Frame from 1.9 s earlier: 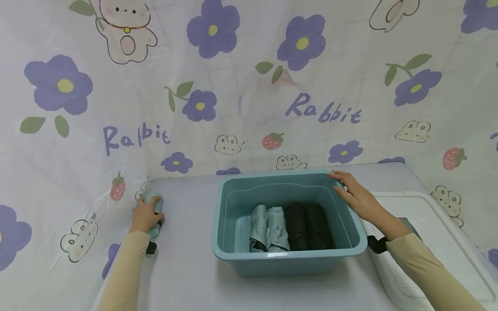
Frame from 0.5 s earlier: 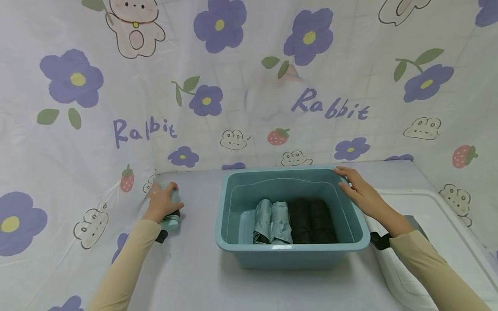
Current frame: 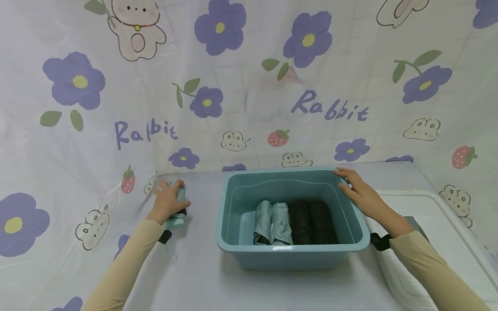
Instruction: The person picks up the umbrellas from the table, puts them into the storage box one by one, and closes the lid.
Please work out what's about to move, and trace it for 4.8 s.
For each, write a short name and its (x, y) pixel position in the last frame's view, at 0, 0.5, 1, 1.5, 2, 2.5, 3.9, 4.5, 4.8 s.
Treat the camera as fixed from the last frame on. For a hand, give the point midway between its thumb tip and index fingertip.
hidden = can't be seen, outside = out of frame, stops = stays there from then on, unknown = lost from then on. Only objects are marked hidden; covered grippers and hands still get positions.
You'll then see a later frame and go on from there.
light blue folded umbrella: (177, 206) (182, 202) (189, 199) (194, 196) (200, 195) (216, 193) (248, 212) (248, 220) (246, 224)
left hand: (196, 190) (203, 187) (210, 184) (214, 181) (220, 179) (235, 176) (265, 194) (266, 202) (265, 205)

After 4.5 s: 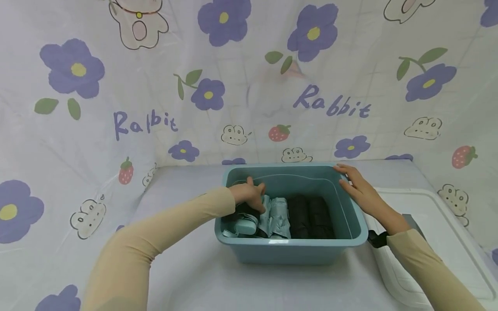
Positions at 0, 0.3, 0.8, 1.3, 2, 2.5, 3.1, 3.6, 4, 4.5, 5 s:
left hand: (266, 197) (264, 200) (264, 202) (263, 201) (262, 199) (267, 190) (252, 175) (240, 179) (235, 179) stops
right hand: (332, 172) (332, 172) (332, 172) (332, 172) (332, 172) (332, 172) (332, 172) (332, 172) (333, 172) (343, 174) (366, 186)

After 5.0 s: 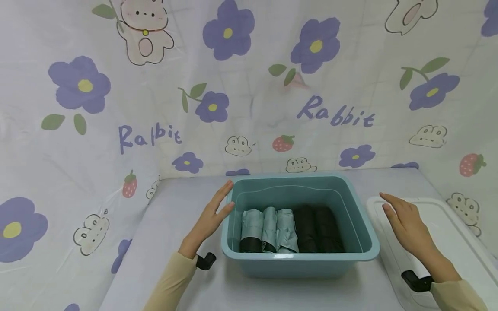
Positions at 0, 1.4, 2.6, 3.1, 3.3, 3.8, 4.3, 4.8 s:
white box lid with gray handle: (431, 253) (429, 250) (433, 241) (434, 231) (435, 225) (434, 211) (434, 201) (424, 200)
right hand: (374, 195) (410, 233) (414, 224) (415, 216) (416, 211) (416, 201) (418, 192) (410, 191)

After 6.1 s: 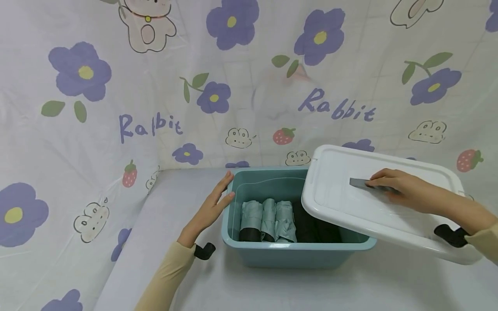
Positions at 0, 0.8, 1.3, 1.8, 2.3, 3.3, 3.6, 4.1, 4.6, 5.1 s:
white box lid with gray handle: (384, 198) (353, 198) (338, 199) (325, 200) (318, 202) (300, 201) (296, 201) (294, 206) stops
right hand: (369, 187) (341, 189) (326, 190) (316, 190) (310, 192) (293, 192) (289, 193) (289, 195) (333, 181) (343, 183)

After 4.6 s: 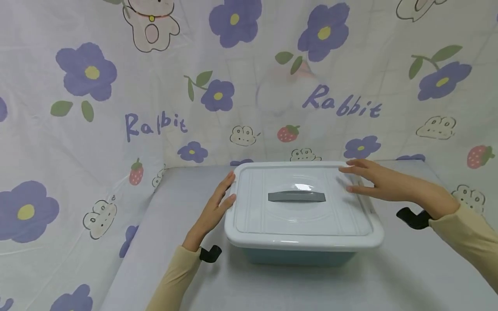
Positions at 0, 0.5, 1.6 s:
right hand: (338, 179) (348, 181) (348, 180)

